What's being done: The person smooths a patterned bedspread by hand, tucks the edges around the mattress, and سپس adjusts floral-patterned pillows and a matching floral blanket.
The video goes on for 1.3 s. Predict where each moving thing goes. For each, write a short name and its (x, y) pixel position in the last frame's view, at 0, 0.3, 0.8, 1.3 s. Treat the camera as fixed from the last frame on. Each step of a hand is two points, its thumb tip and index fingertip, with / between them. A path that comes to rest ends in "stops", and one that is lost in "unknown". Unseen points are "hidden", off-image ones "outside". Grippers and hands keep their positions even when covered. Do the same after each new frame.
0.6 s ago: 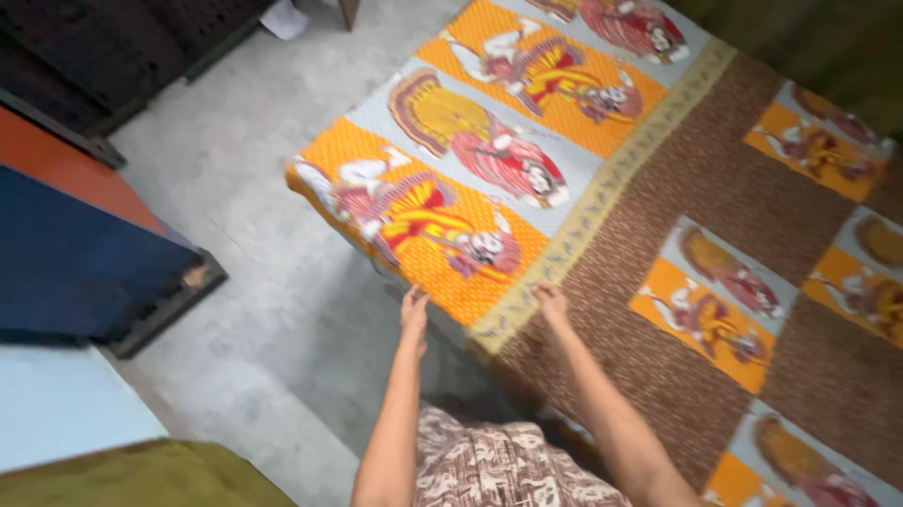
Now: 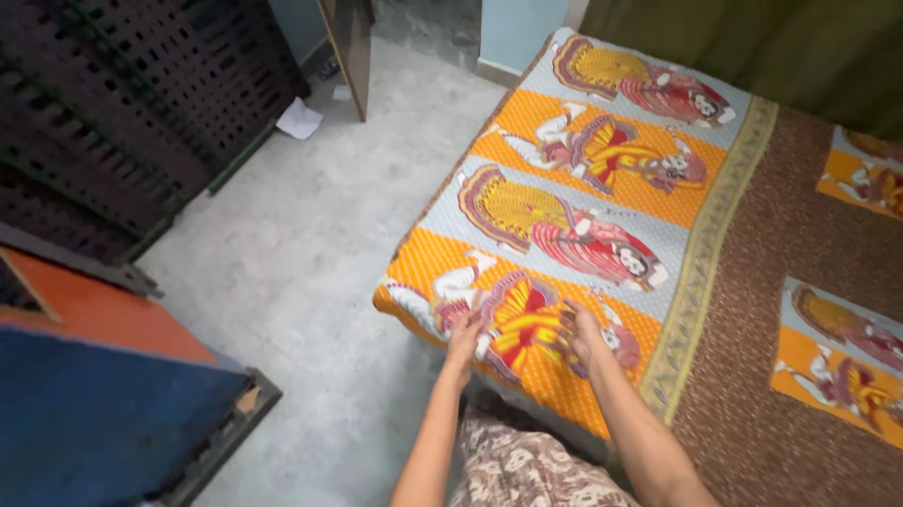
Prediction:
orange and brown patterned bedspread: (677, 268) (652, 252) stops
left hand: (482, 318)/(482, 306) (428, 279)/(430, 271) (387, 204)/(396, 204) (400, 158)/(414, 163)
right hand: (564, 293)/(557, 299) (521, 267)/(517, 273) (470, 204)/(472, 211) (469, 201)/(471, 204)

